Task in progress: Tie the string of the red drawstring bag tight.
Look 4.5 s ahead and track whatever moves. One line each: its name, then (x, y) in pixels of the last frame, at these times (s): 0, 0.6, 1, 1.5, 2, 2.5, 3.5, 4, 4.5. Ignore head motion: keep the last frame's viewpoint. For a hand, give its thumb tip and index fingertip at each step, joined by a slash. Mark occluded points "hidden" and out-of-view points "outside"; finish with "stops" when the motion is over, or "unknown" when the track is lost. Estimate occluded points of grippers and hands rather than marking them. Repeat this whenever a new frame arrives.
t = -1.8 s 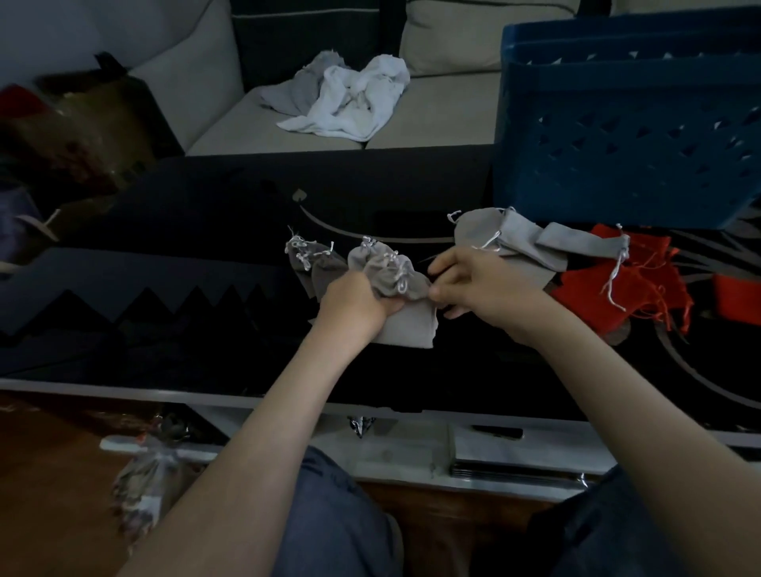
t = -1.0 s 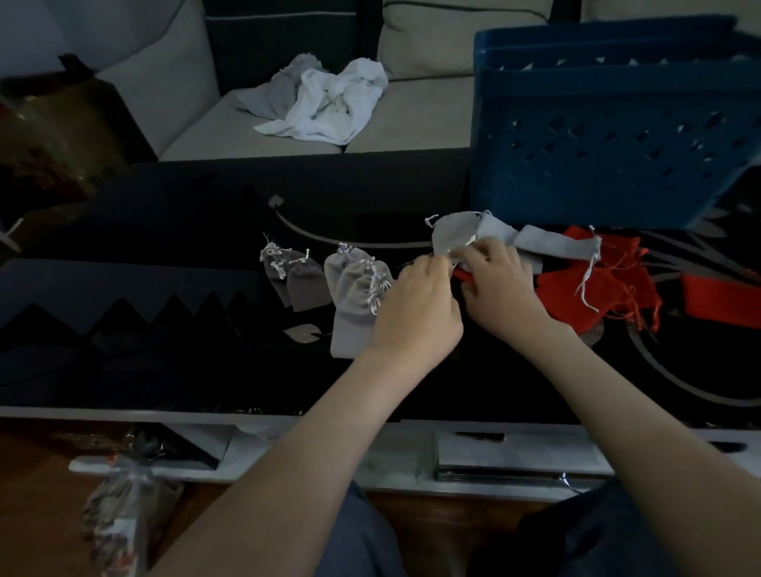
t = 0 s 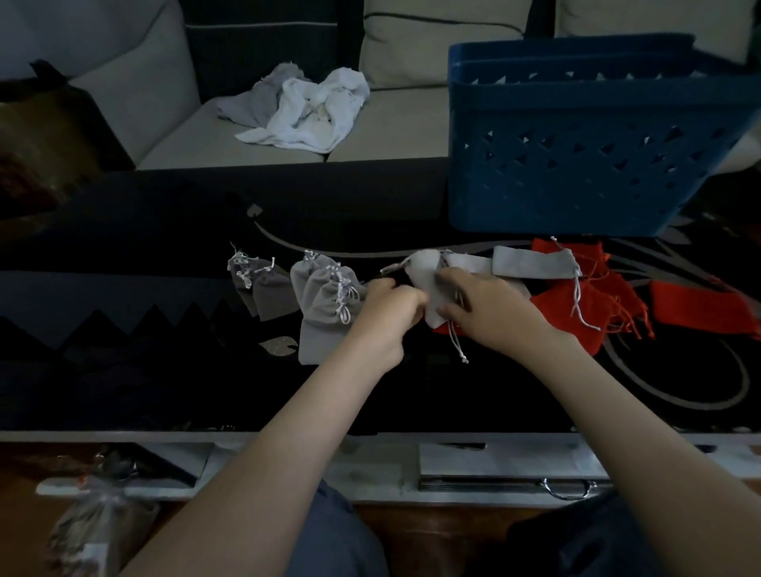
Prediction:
gray drawstring bag: (429, 283) (443, 261) (438, 293) (456, 311) (448, 324) (433, 335) (433, 297) (440, 331) (444, 338)
left hand: (427, 295)/(424, 285) (422, 275)/(434, 245) (396, 236)/(422, 250) (409, 262)/(426, 272) (417, 276)/(408, 303) (389, 255)/(389, 297) (341, 226)/(361, 273) (449, 251)/(452, 290) (442, 246)/(450, 292)
right hand: (437, 300)/(434, 266) (468, 223)/(447, 259) (441, 234)/(429, 233) (453, 253)/(447, 256) (448, 272)/(435, 279) (448, 271)/(440, 299) (515, 204)/(497, 232) (423, 259)/(400, 239) (417, 271)/(402, 266)

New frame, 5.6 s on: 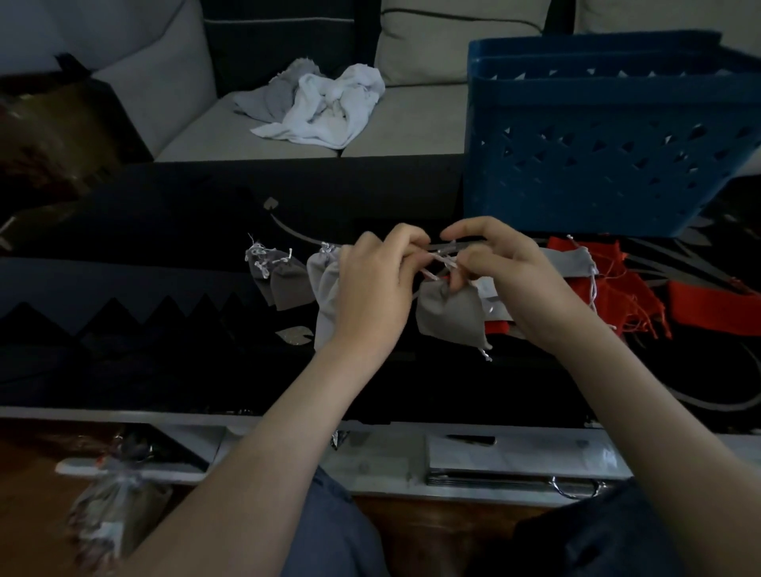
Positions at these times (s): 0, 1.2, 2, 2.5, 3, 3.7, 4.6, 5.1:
gray drawstring bag: (452, 314) (466, 278) (434, 320) (441, 316) (460, 316) (433, 313) (437, 312) (446, 313)
left hand: (425, 248)/(424, 240) (401, 243)/(409, 255) (424, 234)/(429, 242) (438, 234)/(438, 252) (453, 250)/(453, 264) (428, 240)/(448, 250) (430, 257)/(437, 257) (456, 262)/(455, 265)
right hand: (459, 254)/(438, 235) (525, 220)/(540, 214) (434, 261)/(432, 265) (435, 251)/(442, 236) (449, 239)/(451, 238) (438, 260)/(435, 279) (440, 268)/(431, 260) (449, 270)/(439, 254)

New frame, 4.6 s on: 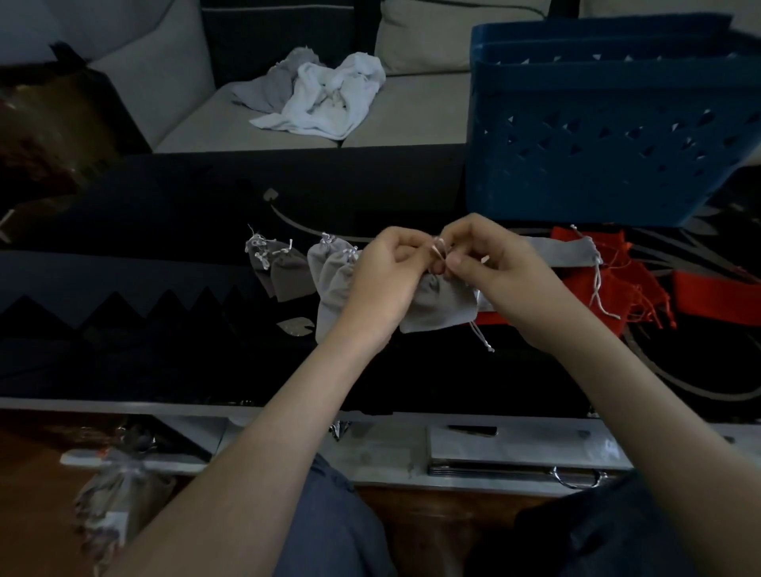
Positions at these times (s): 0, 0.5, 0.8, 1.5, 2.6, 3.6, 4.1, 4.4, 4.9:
gray drawstring bag: (440, 302) (448, 303) (444, 301) (446, 316) (429, 323) (466, 314) (472, 307) (469, 298) (453, 294)
left hand: (433, 246)/(440, 246) (459, 252)/(458, 255) (439, 239)/(440, 261) (444, 248)/(453, 274) (443, 233)/(459, 250) (451, 263)/(452, 257) (446, 262)/(453, 264) (456, 245)/(454, 250) (451, 236)/(448, 228)
right hand: (443, 257)/(434, 249) (452, 260)/(442, 243) (444, 254)/(439, 245) (466, 247)/(455, 248) (433, 273)/(428, 285) (456, 266)/(451, 276) (464, 251)/(467, 268) (469, 247)/(457, 254) (467, 245)/(463, 257)

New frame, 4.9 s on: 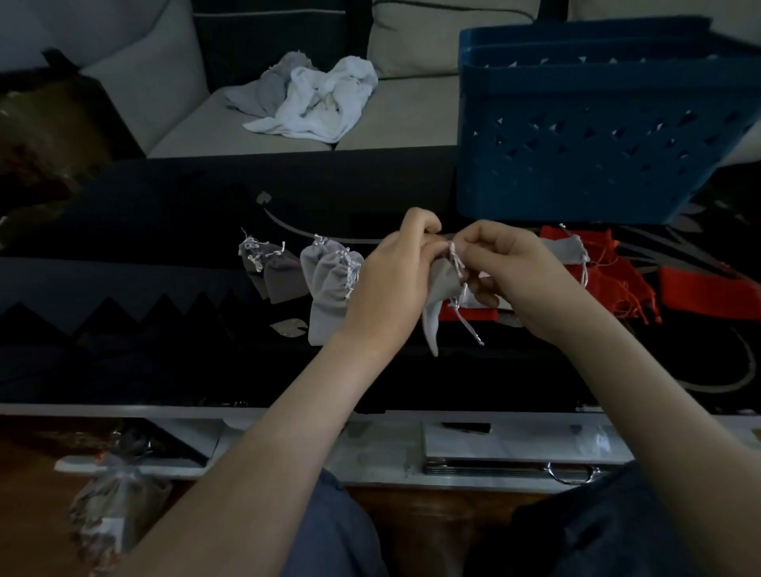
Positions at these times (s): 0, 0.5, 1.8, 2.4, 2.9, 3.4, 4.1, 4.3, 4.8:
gray drawstring bag: (439, 293) (445, 285) (366, 322) (376, 331) (384, 340) stops
gray drawstring bag: hidden hidden (482, 265) (482, 265) (469, 267) (470, 250) (424, 290) (414, 293) (431, 275)
left hand: (439, 236)/(436, 228) (404, 242)/(415, 246) (364, 317)/(338, 311) (400, 297)/(410, 245) (448, 283)/(441, 270) (441, 227)/(432, 237) (371, 219)/(406, 233) (363, 222)/(403, 236) (367, 236)/(403, 238)
right hand: (454, 245)/(451, 257) (454, 236)/(462, 249) (375, 322)/(379, 269) (411, 289)/(399, 267) (490, 263)/(484, 264) (513, 200)/(506, 189) (449, 234)/(439, 237) (456, 244)/(443, 242) (494, 210)/(486, 215)

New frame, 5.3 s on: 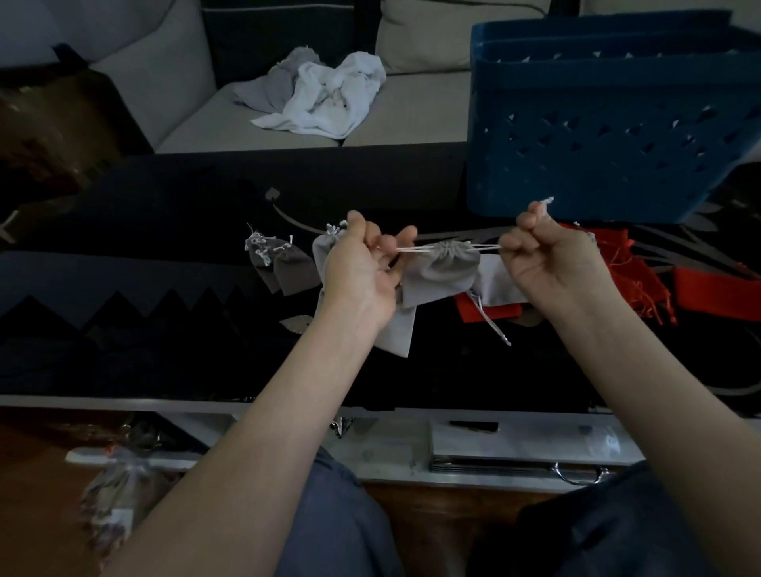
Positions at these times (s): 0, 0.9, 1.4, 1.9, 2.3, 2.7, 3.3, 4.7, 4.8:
gray drawstring bag: (439, 272) (472, 344) (465, 316) (453, 312) (456, 297) (462, 293) (442, 308) (454, 290) (447, 302)
left hand: (358, 211)/(377, 237) (472, 258)/(479, 299) (437, 238)/(460, 275) (421, 233)/(438, 244) (435, 249)/(437, 245) (432, 251)/(421, 248) (428, 240)/(427, 242) (422, 215)/(432, 251) (422, 210)/(447, 238)
right hand: (521, 211)/(530, 206) (441, 226)/(443, 235) (443, 240)/(439, 249) (431, 254)/(421, 262) (443, 256)/(436, 261) (454, 250)/(451, 250) (431, 254)/(420, 254) (468, 228)/(457, 226) (451, 247)/(442, 246)

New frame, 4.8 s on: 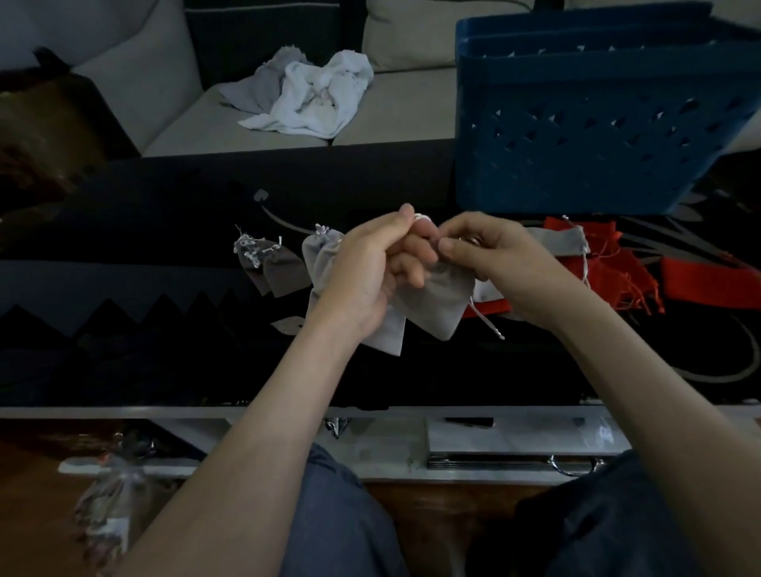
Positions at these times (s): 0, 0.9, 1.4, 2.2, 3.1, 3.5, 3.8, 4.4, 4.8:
gray drawstring bag: (436, 299) (444, 312) (459, 307) (418, 295) (427, 314) stops
left hand: (410, 207)/(435, 235) (425, 241)/(439, 247) (447, 249)/(459, 251) (407, 228)/(429, 245) (427, 247)/(448, 256) (434, 255)/(459, 256) (443, 249)/(452, 267) (422, 247)/(454, 254) (429, 246)/(444, 270)
right hand: (439, 244)/(430, 243) (429, 251)/(425, 228) (441, 236)/(446, 235) (438, 266)/(435, 268) (436, 264)/(427, 255) (439, 259)/(436, 246) (438, 263)/(437, 251) (441, 245)/(437, 244) (437, 240)/(441, 234)

